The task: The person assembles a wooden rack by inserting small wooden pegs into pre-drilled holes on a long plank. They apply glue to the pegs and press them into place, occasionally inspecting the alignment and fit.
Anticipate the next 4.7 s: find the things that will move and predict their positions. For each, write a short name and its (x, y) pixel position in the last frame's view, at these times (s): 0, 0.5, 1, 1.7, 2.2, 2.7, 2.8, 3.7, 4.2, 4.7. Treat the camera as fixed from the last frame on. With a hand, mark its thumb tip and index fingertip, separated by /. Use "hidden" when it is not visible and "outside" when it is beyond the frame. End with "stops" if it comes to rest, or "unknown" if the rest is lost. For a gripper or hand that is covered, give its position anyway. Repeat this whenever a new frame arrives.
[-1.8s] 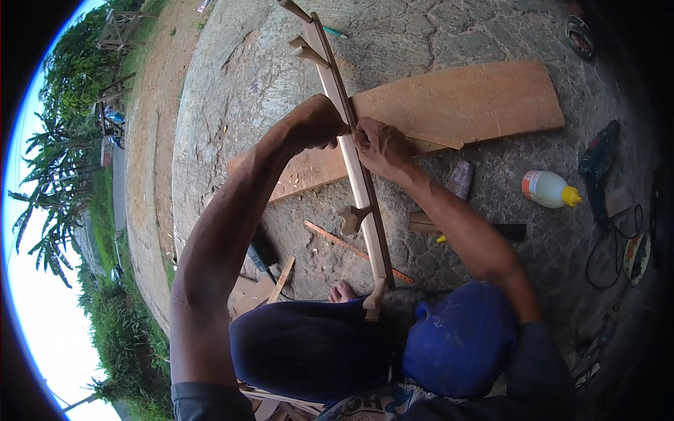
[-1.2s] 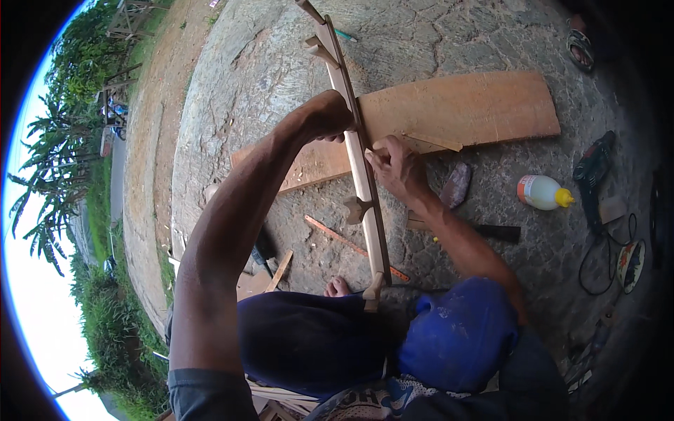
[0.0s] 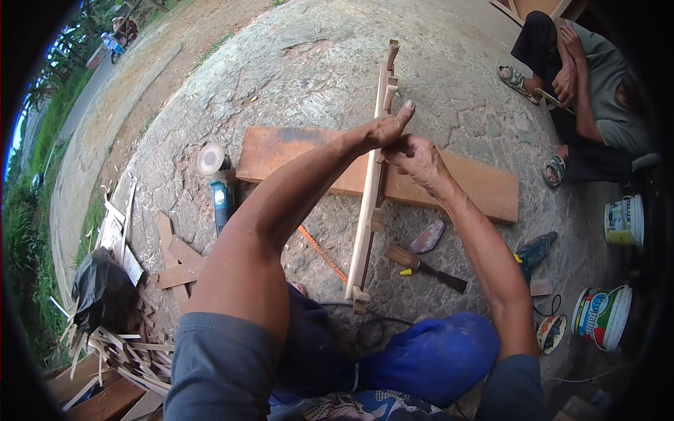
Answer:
wooden rack with Y-shaped pegs: (376, 166) (375, 160) (377, 159) (375, 155) (378, 155) (379, 153) (378, 152) (377, 155) (376, 154) (375, 160)
left hand: (411, 104)/(405, 136) (375, 184)/(360, 148) (377, 187)/(370, 154) (374, 186)/(368, 153) (382, 188)/(368, 155) (381, 194)/(364, 188) (382, 193)/(362, 187) (383, 191)/(364, 178) (380, 190)/(362, 178) (378, 190)/(359, 182)

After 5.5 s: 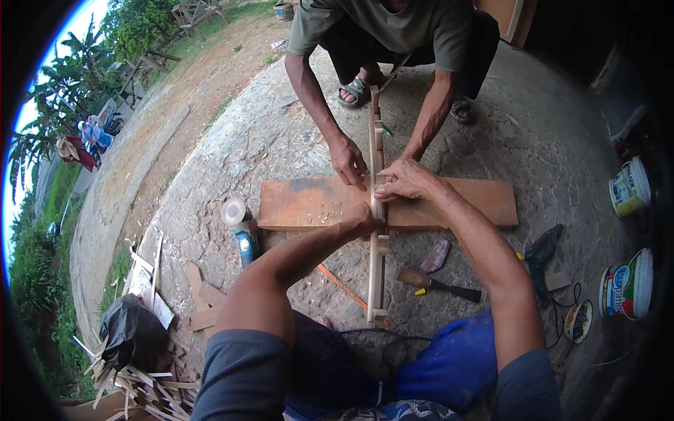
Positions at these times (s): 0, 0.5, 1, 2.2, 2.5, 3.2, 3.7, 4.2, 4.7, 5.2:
left hand: (388, 223)/(369, 222) (388, 222)/(372, 227) (384, 220)/(374, 229) (397, 224)/(383, 225) (393, 228)/(378, 225) (388, 224)/(379, 228) (388, 225)/(378, 227) (388, 224)/(378, 229) (392, 227)/(378, 229) (388, 223)/(372, 230)
right hand: (381, 190)/(391, 186) (386, 195)/(393, 184) (392, 188)/(387, 177) (424, 165)/(418, 142) (420, 169)/(412, 146) (425, 175)/(418, 150) (427, 177)/(418, 152) (432, 179)/(422, 153) stops

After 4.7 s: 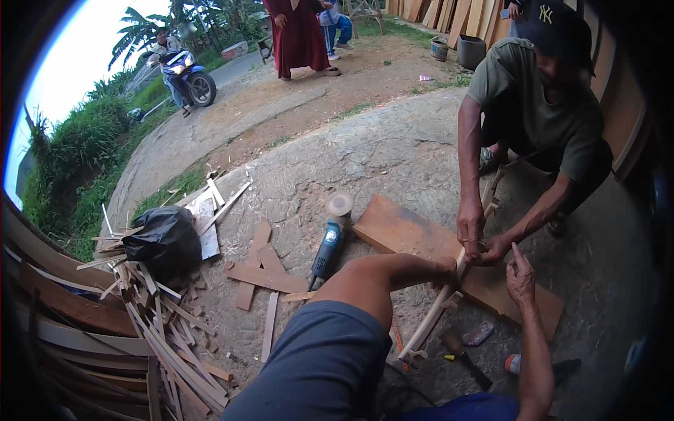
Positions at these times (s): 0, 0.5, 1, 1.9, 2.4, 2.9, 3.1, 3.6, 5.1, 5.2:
wooden rack with Y-shaped pegs: (462, 262) (460, 260) (459, 261) (460, 260) (460, 262) (461, 263) (460, 262) (462, 257) (491, 274) (488, 273)
left hand: (459, 290)/(446, 286) (458, 285)/(441, 284) (456, 282)/(441, 284) (452, 278)/(442, 280) (450, 258)/(445, 255) (469, 260)/(468, 237) (475, 258)/(474, 239) (468, 235)/(465, 234) (496, 173)/(501, 172) (494, 173)/(498, 173)
right hand: (513, 268)/(516, 242) (511, 266)/(513, 241) (508, 265)/(511, 241) (432, 324)/(433, 311) (424, 323)/(431, 306) (423, 321)/(429, 304) (421, 320)/(427, 304) (424, 319)/(430, 302) (467, 367)/(464, 337) (465, 367)/(463, 337)

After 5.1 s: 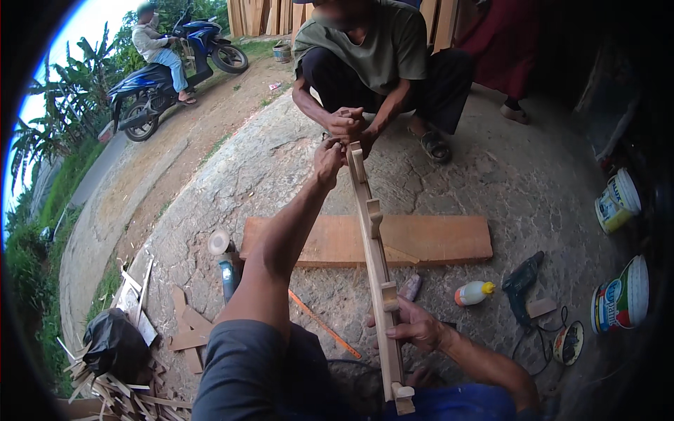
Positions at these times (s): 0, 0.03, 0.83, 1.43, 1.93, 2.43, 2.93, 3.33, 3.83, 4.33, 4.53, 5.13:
wooden rack with Y-shaped pegs: (371, 237) (368, 237) (362, 237) (360, 234) (358, 235) (363, 242) (355, 242) (358, 241) (362, 242) (367, 228) (364, 231) (360, 229)
left hand: (340, 142)/(346, 139) (338, 143)/(344, 141) (341, 175)/(358, 182) (338, 173)/(353, 182) (339, 161)/(356, 168) (320, 173)/(324, 164) (368, 178)/(354, 171) (365, 172)/(363, 179) (366, 171)/(365, 177) (372, 166)/(360, 157) (368, 183)/(355, 157) (341, 167)/(363, 181)
right hand: (390, 333)/(375, 306) (388, 333)/(373, 306) (378, 331)/(365, 308) (376, 331)/(361, 307) (376, 319)/(359, 290) (371, 316)/(353, 279) (360, 311)/(348, 279) (366, 308)/(351, 289) (371, 307)/(355, 284) (385, 298)/(362, 277) stops

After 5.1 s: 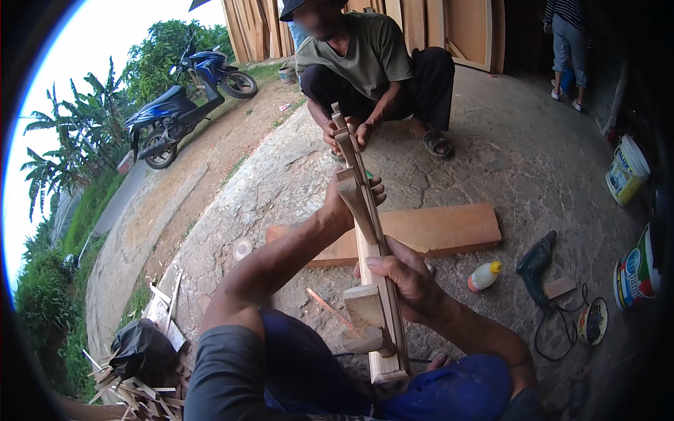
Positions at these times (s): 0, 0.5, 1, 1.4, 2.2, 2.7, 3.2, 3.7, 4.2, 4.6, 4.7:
wooden rack with Y-shaped pegs: (364, 216) (371, 219) (367, 213) (365, 212) (364, 214) (363, 210) (357, 208) (367, 210) (379, 217) (384, 217) (390, 217)
left hand: (348, 168)/(367, 178) (361, 177)/(371, 182) (366, 183)/(372, 190) (366, 185)/(370, 192) (371, 196)/(375, 199) (367, 185)/(372, 191) (361, 177)/(367, 183) (364, 172)/(369, 177) (365, 176)/(377, 179) (365, 175)/(378, 181) (367, 176)/(382, 183)
right hand: (378, 261)/(363, 254) (377, 244)/(389, 201) (355, 213)/(349, 188) (357, 210)/(352, 186) (360, 207)/(355, 183) (356, 207)/(354, 182) (407, 227)/(396, 186) (394, 342)/(361, 248) (460, 241)/(399, 225) (464, 216)/(424, 211) (464, 213)/(430, 208)

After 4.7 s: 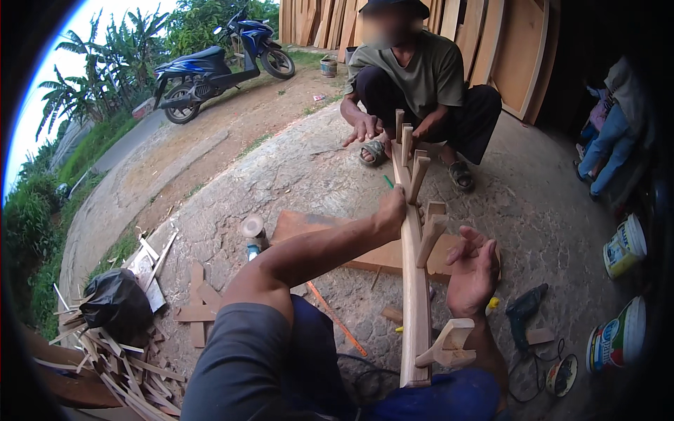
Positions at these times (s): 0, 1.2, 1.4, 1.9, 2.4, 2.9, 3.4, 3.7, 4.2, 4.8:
wooden rack with Y-shaped pegs: (411, 232) (535, 221) (555, 228) (537, 167) (512, 136) (504, 131) stops
left hand: (400, 187)/(411, 198) (507, 185)/(510, 191) (524, 189)/(527, 196) (497, 130)/(498, 138) (462, 106)/(465, 115) (457, 101)/(461, 108) (464, 112)/(463, 112) stops
right hand: (494, 245)/(465, 234) (595, 279)/(580, 265) (607, 286)/(592, 267) (581, 207)/(558, 205) (546, 121)/(543, 121) (525, 125)/(532, 106) (522, 129)/(530, 105) (520, 130)/(527, 104) stops

